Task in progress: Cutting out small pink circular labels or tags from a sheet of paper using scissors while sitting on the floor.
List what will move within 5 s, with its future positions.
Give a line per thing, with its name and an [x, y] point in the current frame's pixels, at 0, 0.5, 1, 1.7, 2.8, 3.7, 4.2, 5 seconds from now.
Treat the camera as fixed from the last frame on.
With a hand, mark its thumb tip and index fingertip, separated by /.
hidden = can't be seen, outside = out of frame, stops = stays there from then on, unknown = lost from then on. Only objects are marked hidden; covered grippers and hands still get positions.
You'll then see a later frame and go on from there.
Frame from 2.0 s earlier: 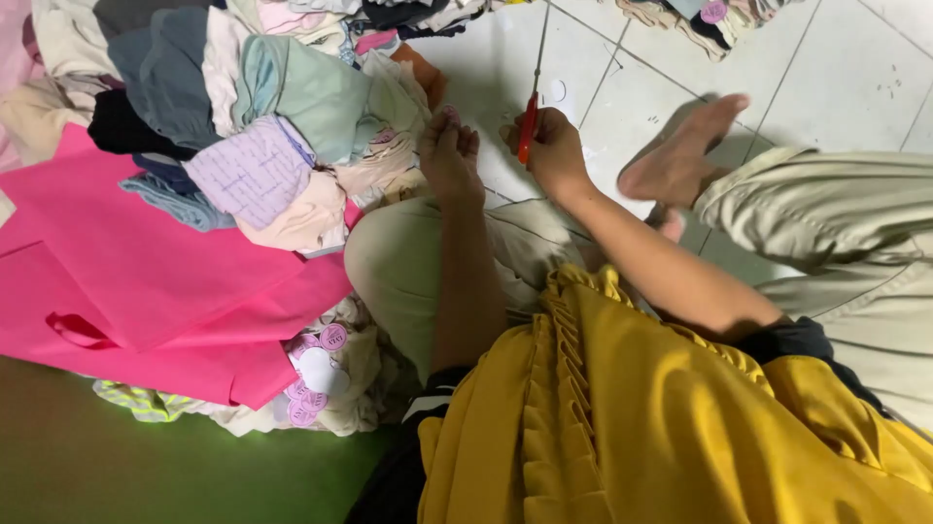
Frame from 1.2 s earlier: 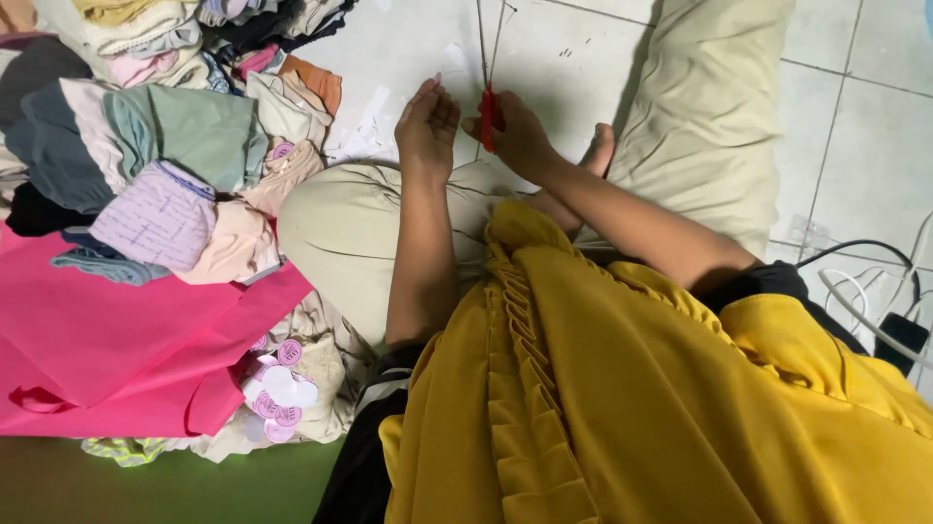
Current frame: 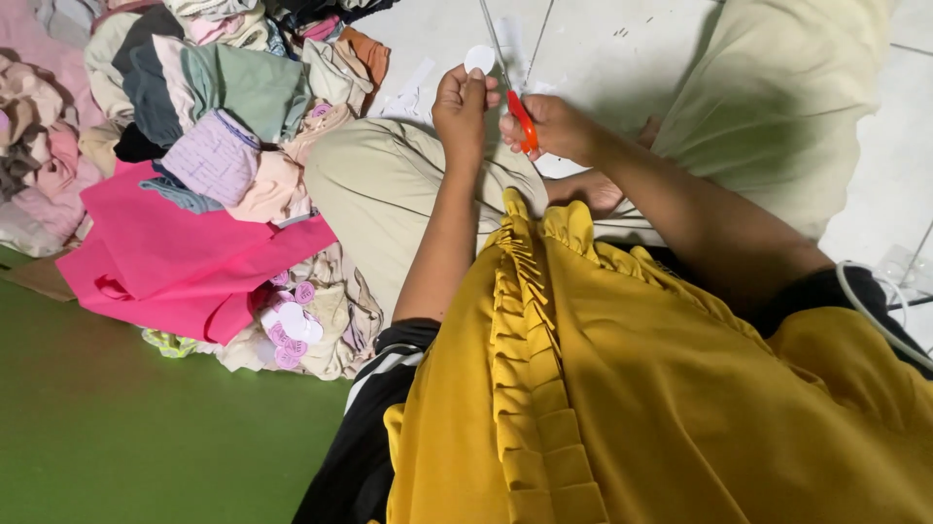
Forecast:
red-handled scissors: [510, 92] [562, 35] [556, 53] [535, 78] [527, 129] stops
round pink paper label: [480, 60] [529, 81] [526, 82] [502, 82] [499, 92] [497, 98] stops
left hand: [475, 73]/[482, 73] [511, 88]/[516, 69] [512, 97]/[516, 96] [501, 87]/[505, 84] [502, 92]/[507, 103] [500, 98]/[506, 106] stops
right hand: [500, 123]/[512, 133] [534, 88]/[534, 68] [528, 89]/[535, 71] [511, 118]/[520, 102] [534, 174]/[528, 155] [536, 173]/[532, 159] [537, 177]/[532, 161] [536, 181]/[535, 162]

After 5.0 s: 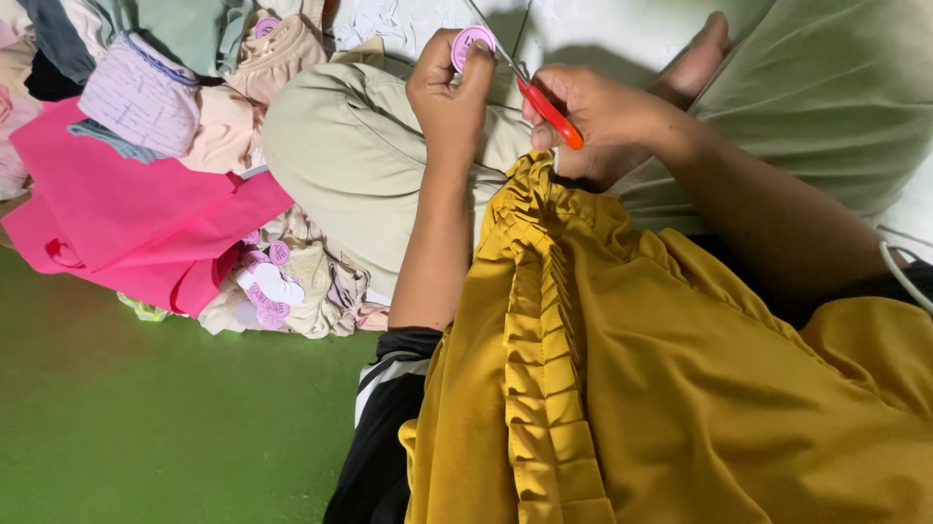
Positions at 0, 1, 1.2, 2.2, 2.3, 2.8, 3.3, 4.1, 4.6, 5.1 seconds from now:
red-handled scissors: [523, 82] [523, 82] [523, 81] [567, 26] [573, 18] [555, 25] [515, 78] [514, 78] [517, 74] [520, 72]
round pink paper label: [472, 48] [469, 49] [469, 48] [415, 17] [417, 17] [400, 22] [463, 37] [472, 39] stops
left hand: [478, 47]/[487, 56] [475, 47]/[485, 59] [475, 48]/[484, 56] [414, 21]/[430, 23] [411, 25]/[430, 23] [400, 26]/[401, 15] [457, 25]/[465, 35] [473, 28]/[478, 30] [480, 32]/[484, 33] [481, 37]/[483, 32]
right hand: [530, 144]/[531, 117] [530, 141]/[532, 119] [531, 140]/[532, 118] [535, 66]/[553, 80] [545, 59]/[585, 73] [531, 70]/[547, 71] [523, 137]/[518, 115] [523, 133]/[511, 110] stops

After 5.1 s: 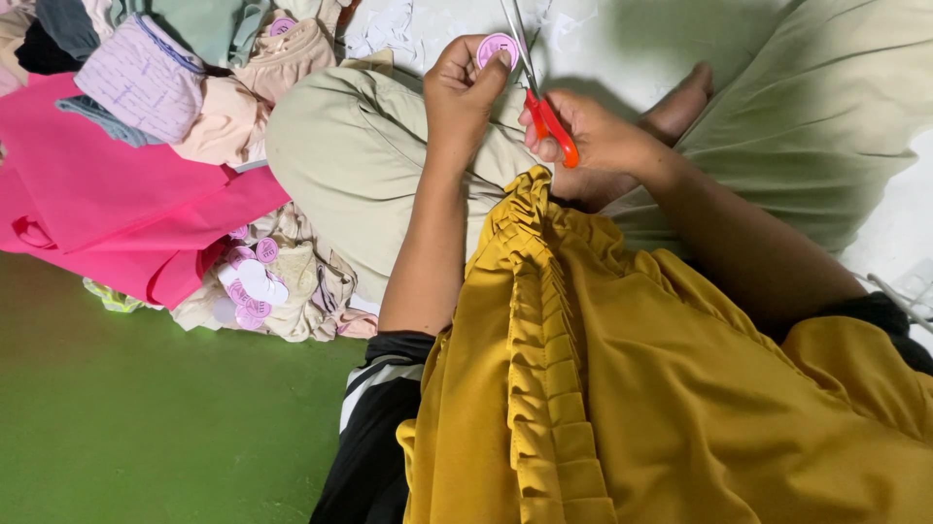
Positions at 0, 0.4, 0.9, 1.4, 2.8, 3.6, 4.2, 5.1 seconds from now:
red-handled scissors: [534, 93] [533, 95] [533, 98] [533, 98] [529, 96] [529, 95] [545, 76] [548, 71]
left hand: [504, 56]/[506, 53] [504, 61]/[506, 65] [505, 64]/[497, 82] [504, 63]/[495, 81] [500, 50]/[503, 62] [499, 49]/[502, 58] [504, 53]/[498, 58] [505, 51]/[507, 54]
right hand: [536, 149]/[525, 123] [535, 148]/[529, 128] [545, 151]/[535, 132] [542, 147]/[536, 132] [530, 146]/[528, 131] [525, 144]/[530, 129] [534, 123]/[538, 111] [535, 127]/[538, 103]

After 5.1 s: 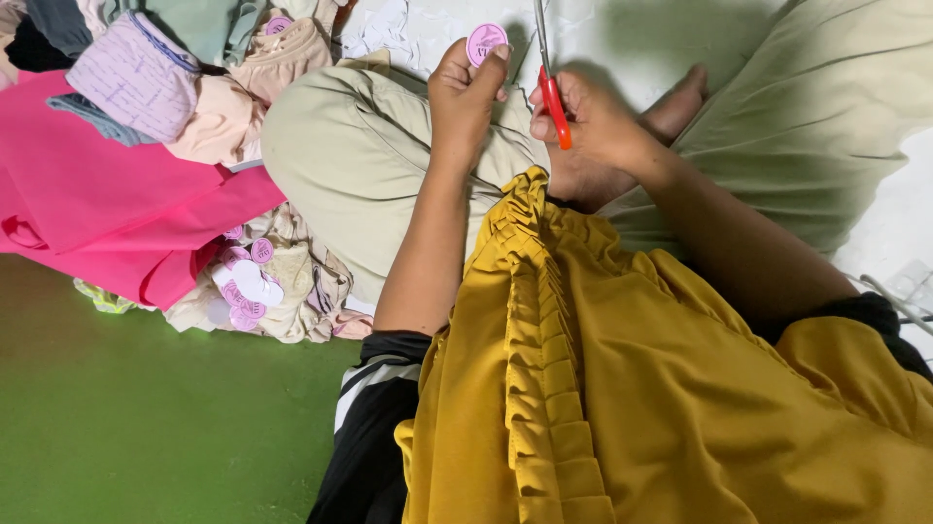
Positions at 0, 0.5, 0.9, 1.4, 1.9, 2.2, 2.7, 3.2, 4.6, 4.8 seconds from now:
red-handled scissors: [545, 73] [533, 90] [534, 90] [535, 89] [538, 90] stops
round pink paper label: [487, 45] [501, 54] [500, 53] [489, 49] [499, 49] [500, 53] stops
left hand: [503, 52]/[506, 56] [519, 57]/[510, 77] [520, 58]/[512, 59] [507, 50]/[507, 52] [504, 51]/[509, 53] [502, 60]/[507, 65] [505, 58]/[510, 65] [505, 61]/[502, 73] [505, 61]/[499, 76] [504, 63]/[495, 81]
right hand: [533, 128]/[535, 104] [532, 144]/[528, 122] [533, 145]/[531, 121] [531, 144]/[531, 120] [535, 144]/[531, 120] [543, 147]/[531, 125] [544, 144]/[533, 128] [546, 143]/[538, 129] stops

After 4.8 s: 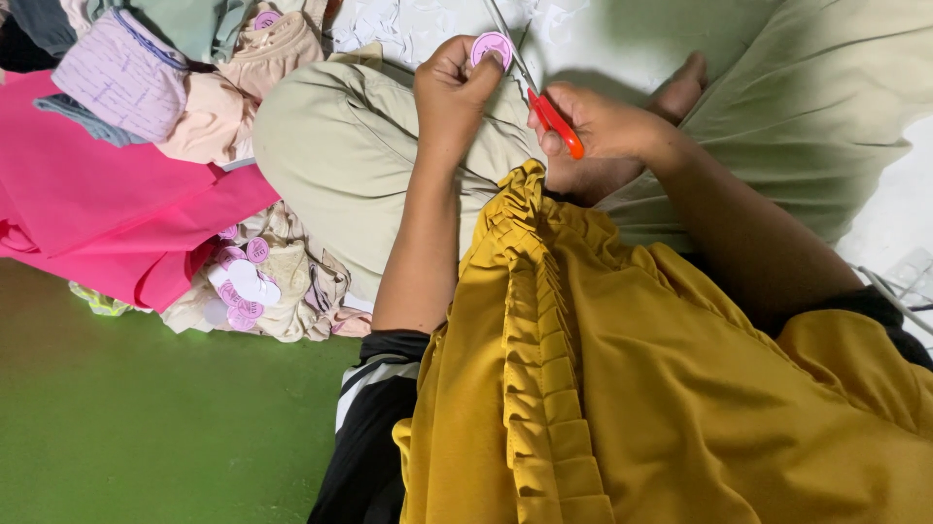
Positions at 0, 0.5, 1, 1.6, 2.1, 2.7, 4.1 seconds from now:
red-handled scissors: [532, 90] [533, 92] [532, 92] [532, 91] [531, 91] [532, 90] [572, 48]
round pink paper label: [491, 52] [491, 54] [490, 52] [487, 51] [486, 52] [486, 53] [380, 36]
left hand: [495, 57]/[486, 76] [495, 59]/[484, 78] [493, 58]/[487, 77] [491, 58]/[483, 76] [490, 58]/[484, 76] [490, 60]/[484, 75] [382, 33]/[385, 46]
right hand: [542, 139]/[535, 126] [539, 145]/[539, 127] [540, 139]/[535, 126] [538, 144]/[542, 126] [537, 143]/[541, 127] [542, 142]/[543, 127] [541, 99]/[559, 86]

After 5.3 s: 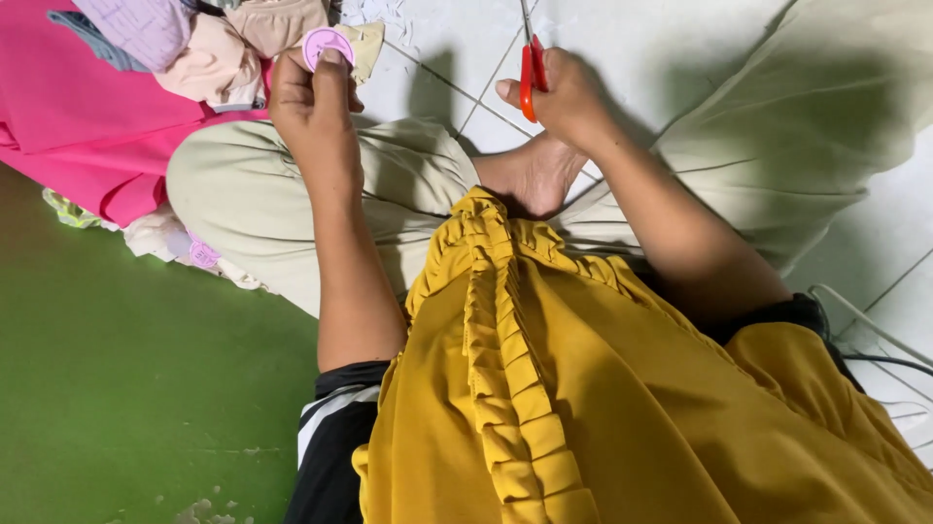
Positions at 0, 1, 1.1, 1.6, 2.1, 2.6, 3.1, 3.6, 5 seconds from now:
red-handled scissors: [531, 44] [458, 98] [461, 95] [468, 96] [469, 94] [468, 93] [471, 92] [486, 97] [501, 130]
round pink paper label: [328, 51] [420, 65] [424, 63] [426, 59] [432, 57] [433, 59] [436, 58] [440, 58] [453, 87]
left hand: [325, 58]/[331, 87] [420, 70]/[414, 91] [423, 67]/[419, 89] [424, 67]/[431, 76] [432, 66]/[437, 75] [432, 67]/[438, 74] [434, 68]/[442, 73] [441, 70]/[446, 83] [461, 94]/[454, 131]
right hand: [498, 85]/[537, 91] [457, 140]/[464, 136] [465, 142]/[457, 126] [472, 142]/[459, 129] [472, 141]/[464, 129] [468, 143]/[465, 127] [533, 64]/[477, 123] [484, 157]/[488, 135] [499, 197]/[487, 172]

